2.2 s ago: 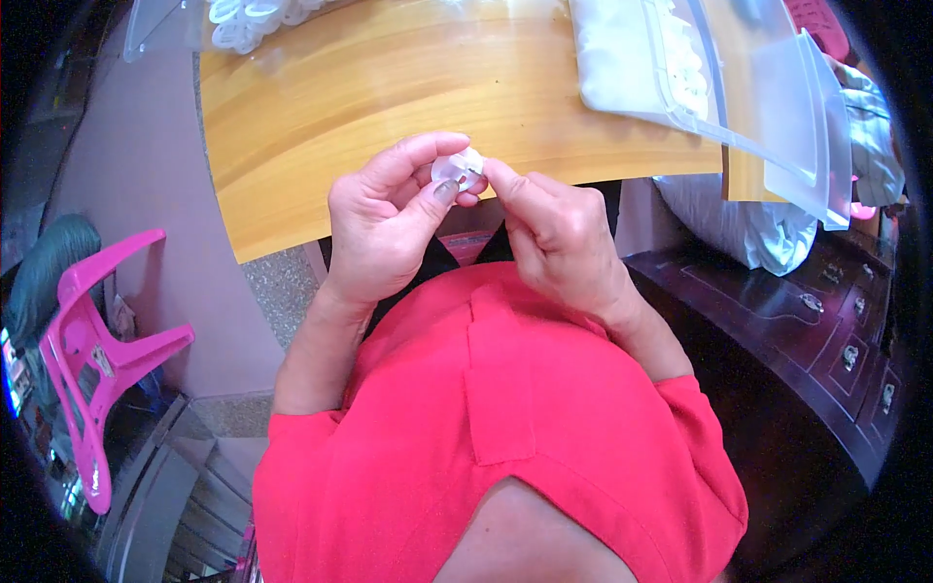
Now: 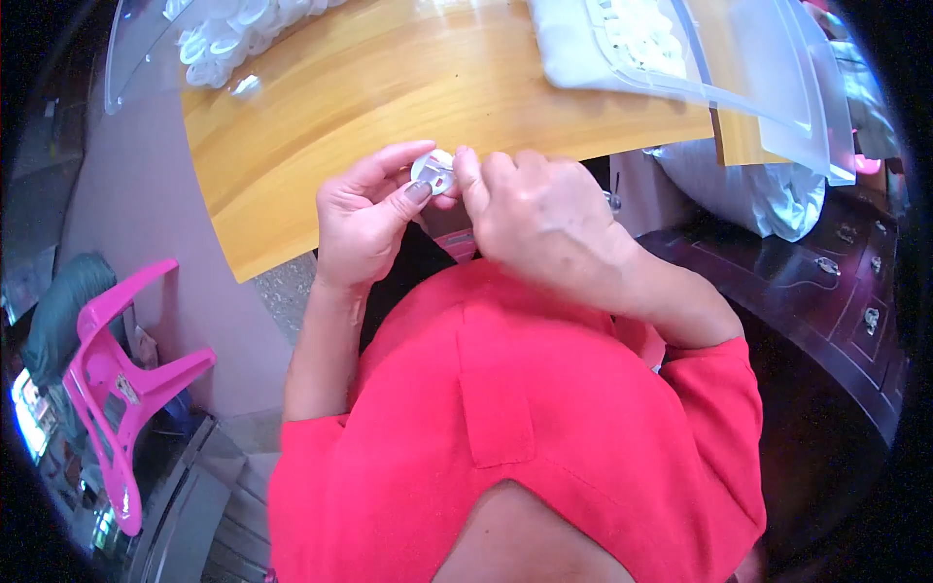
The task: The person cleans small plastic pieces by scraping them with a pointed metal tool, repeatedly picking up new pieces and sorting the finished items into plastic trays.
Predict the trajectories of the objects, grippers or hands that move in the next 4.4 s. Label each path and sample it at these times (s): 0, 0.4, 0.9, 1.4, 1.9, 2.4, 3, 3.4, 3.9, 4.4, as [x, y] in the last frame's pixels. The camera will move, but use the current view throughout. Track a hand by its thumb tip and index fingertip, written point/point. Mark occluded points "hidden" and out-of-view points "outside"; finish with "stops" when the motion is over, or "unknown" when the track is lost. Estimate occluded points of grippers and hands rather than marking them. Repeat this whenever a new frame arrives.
pointed metal scraping tool: [446, 169] [454, 172] [452, 171] [453, 168] [453, 180] [457, 184] [477, 161] [457, 184] [458, 190] [460, 177]
left hand: [431, 187]/[435, 149] [425, 185]/[432, 143] [425, 179]/[424, 135] [439, 185]/[427, 138] [445, 195]/[436, 151] [453, 193]/[453, 161] [429, 185]/[426, 149] [419, 178]/[429, 148] [431, 187]/[444, 160] [417, 161]/[424, 143]
right hand: [499, 202]/[480, 156] [494, 206]/[477, 158] [494, 207]/[472, 174] [464, 206]/[476, 191] [464, 215]/[481, 194] [489, 210]/[494, 190] [523, 198]/[497, 170] [512, 218]/[482, 181] [503, 219]/[488, 174] [504, 207]/[493, 167]

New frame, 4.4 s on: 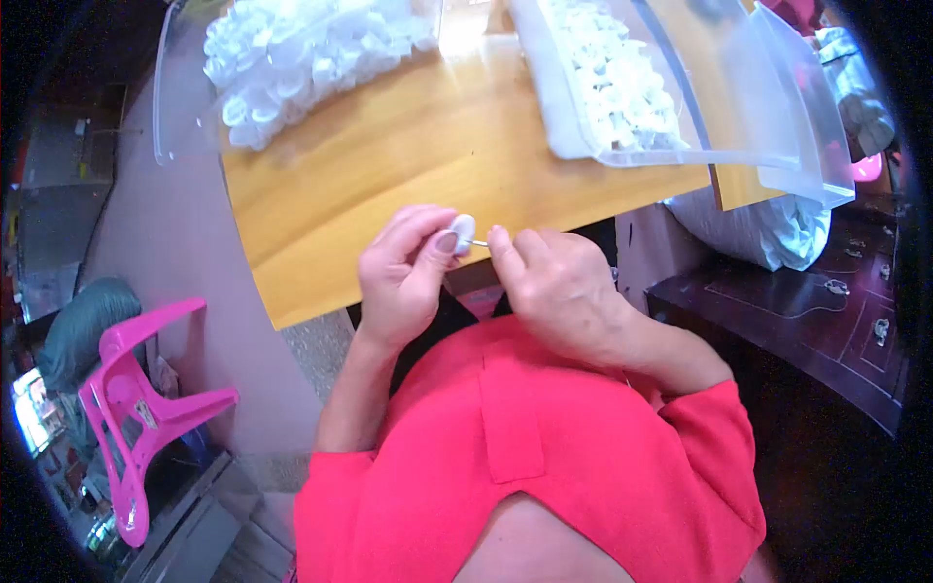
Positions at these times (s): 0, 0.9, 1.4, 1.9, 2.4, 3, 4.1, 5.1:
pointed metal scraping tool: [480, 243] [505, 258] [502, 268] [501, 216] [468, 240] [478, 263] [481, 258] [480, 248]
small round white plastic piece: hidden hidden [625, 12] [469, 242] [467, 270] [450, 258] [464, 265] [464, 253]
left hand: [443, 231]/[449, 215] [568, 48]/[570, 38] [608, 23]/[632, 0] [479, 259]/[465, 225] [457, 280]/[461, 255] [450, 279]/[449, 229] [465, 286]/[465, 240] [451, 265]/[456, 225]
right hand: [517, 269]/[507, 234] [527, 285]/[530, 271] [527, 293]/[529, 283] [503, 262]/[497, 227] [478, 269]/[466, 248] [516, 281]/[480, 247] [511, 284]/[485, 250] [493, 285]/[496, 238]

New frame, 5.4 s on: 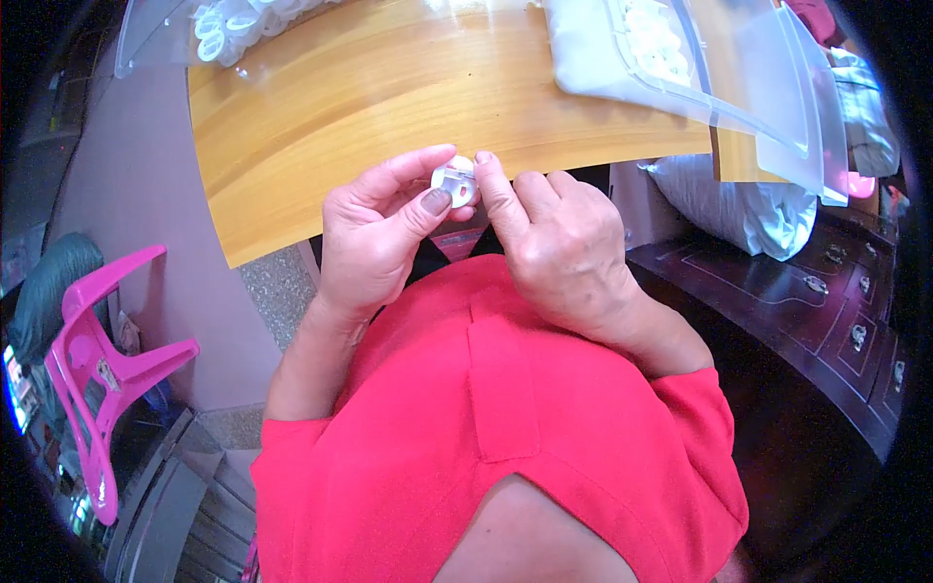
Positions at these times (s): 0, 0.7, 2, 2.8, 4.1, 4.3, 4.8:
small round white plastic piece: [456, 182] [449, 173] [450, 184] [443, 162] [443, 170] stops
left hand: [443, 195]/[449, 148] [434, 186]/[440, 141] [435, 193]/[450, 152] [434, 178]/[432, 136] [440, 183]/[441, 153] [423, 182]/[430, 149] [414, 177]/[438, 151]
right hand: [493, 219]/[491, 166] [491, 215]/[490, 162] [509, 215]/[490, 163] [497, 206]/[472, 167] [515, 212]/[497, 182] [514, 212]/[487, 178] [513, 213]/[486, 175]

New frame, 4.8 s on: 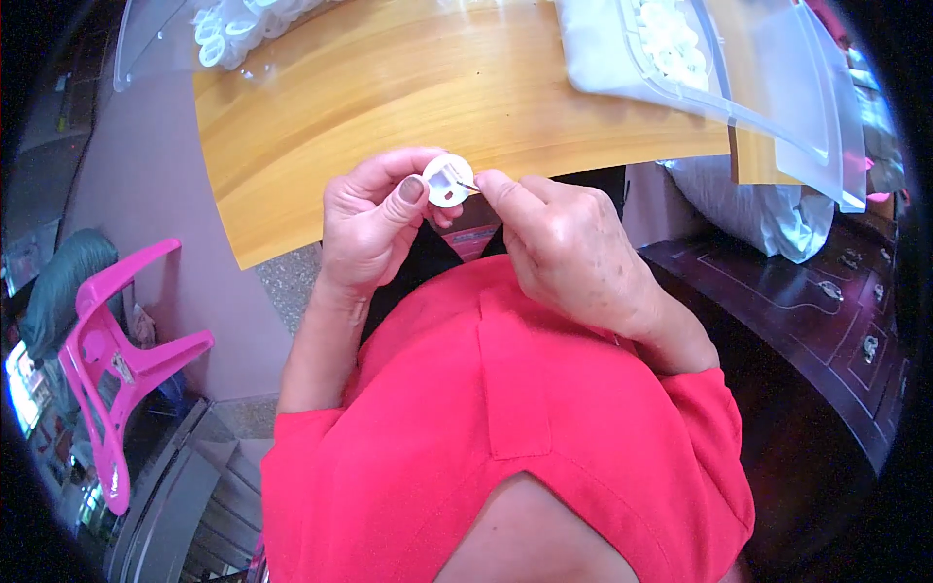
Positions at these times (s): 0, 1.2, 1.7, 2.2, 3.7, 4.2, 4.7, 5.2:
pointed metal scraping tool: [469, 187] [462, 229] [492, 192] [504, 200] [509, 212] [508, 158] [459, 81] [462, 101]
small round white plastic piece: [448, 179] [452, 223] [438, 194] outside hidden hidden hidden hidden
small round white plastic piece: hidden hidden hidden hidden outside [461, 179] [455, 113] [432, 88]
left hand: [416, 187]/[441, 158] [441, 204]/[456, 203] [405, 176]/[437, 167] unknown
right hand: [521, 222]/[492, 183] [512, 251]/[506, 224] [537, 219]/[515, 185] [530, 229]/[534, 214] [532, 241]/[537, 227] [503, 210]/[505, 159] [472, 110]/[456, 95] [509, 131]/[466, 81]

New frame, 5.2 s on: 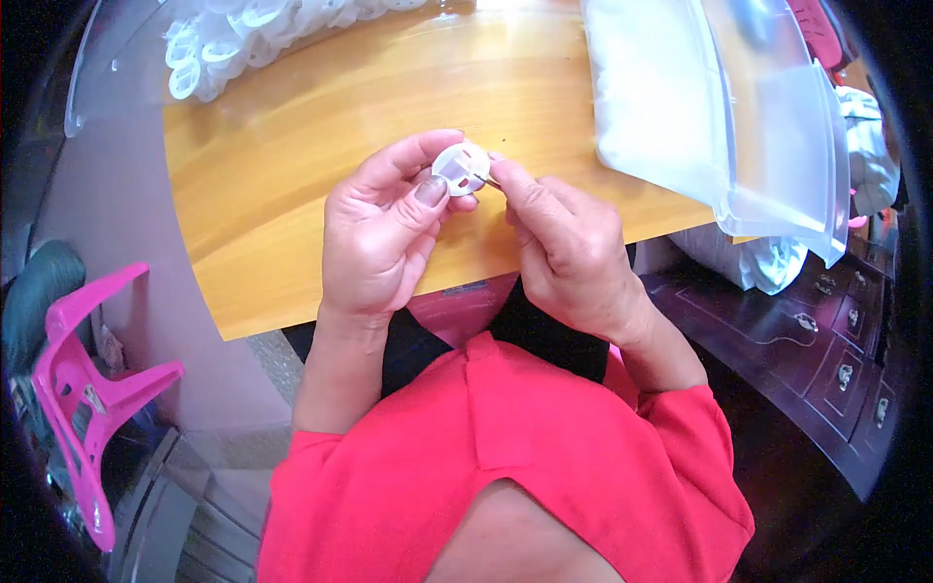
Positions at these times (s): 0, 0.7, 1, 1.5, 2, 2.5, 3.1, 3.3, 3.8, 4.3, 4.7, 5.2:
pointed metal scraping tool: [488, 181] [488, 191] [496, 193] [537, 307] [472, 453] [469, 508] [449, 486] [449, 485] [454, 482] [452, 482] [447, 474] [444, 469]
small round white plastic piece: [461, 168] [469, 180] [475, 185] [521, 328] [444, 474] [437, 517] [436, 502] [438, 505] [443, 504] [432, 490] [431, 483] [429, 481]
left hand: [436, 183]/[452, 134] [446, 195]/[458, 148] [451, 201]/[469, 157] [497, 349]/[521, 292] [433, 488]/[436, 456] [431, 526]/[427, 509] [431, 511]/[427, 494] [431, 513]/[430, 496] [435, 511]/[439, 495] [434, 499]/[425, 479] [436, 491]/[423, 472] [436, 489]/[422, 472]
right hand: [535, 217]/[499, 161] [528, 232]/[500, 176] [536, 242]/[504, 181] [565, 344]/[540, 311] [507, 463]/[495, 457] [504, 503]/[482, 513] [486, 489]/[466, 487] [486, 490]/[468, 485] [489, 490]/[474, 476] [478, 489]/[461, 484] [472, 482]/[452, 476] [466, 480]/[448, 470]

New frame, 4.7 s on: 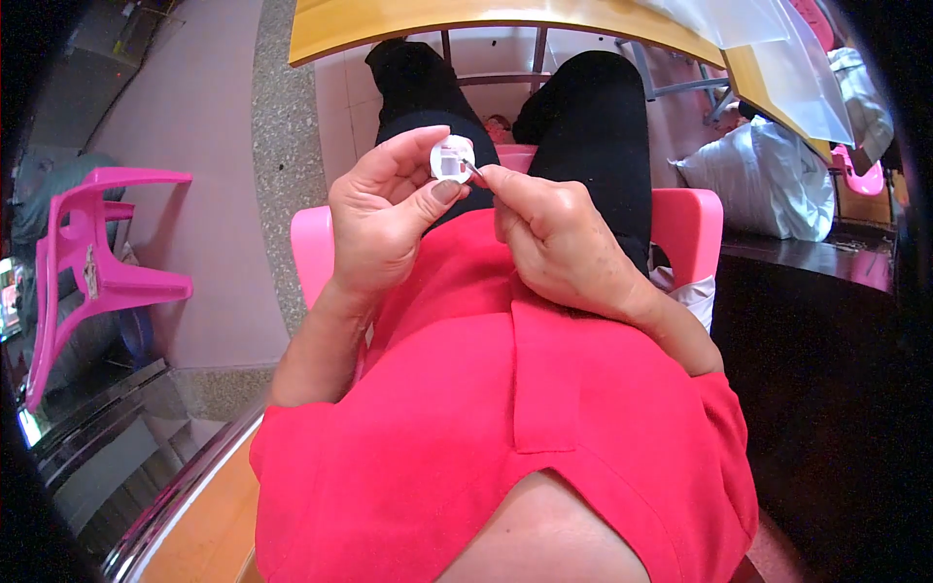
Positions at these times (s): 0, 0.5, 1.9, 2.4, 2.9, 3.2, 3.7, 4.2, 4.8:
pointed metal scraping tool: [474, 171] [471, 165] [490, 197] [498, 202] [496, 198] [492, 199] [492, 202] [485, 204] [484, 192]
small round white plastic piece: [452, 159] [449, 159] [477, 188] [475, 187] [480, 192] [476, 193] [480, 195] [474, 196] [472, 183]
left hand: [455, 184]/[445, 130] [457, 184]/[444, 134] [480, 203]/[476, 166] [459, 202]/[473, 159] [460, 199]/[481, 164] [454, 199]/[478, 167] [459, 199]/[482, 167] [459, 195]/[478, 174] [447, 184]/[473, 157]
right hand: [507, 208]/[481, 177] [500, 200]/[476, 176] [530, 228]/[524, 197] [552, 236]/[525, 198] [542, 226]/[522, 180] [526, 232]/[528, 195] [534, 230]/[523, 186] [521, 229]/[523, 204] [528, 221]/[520, 186]

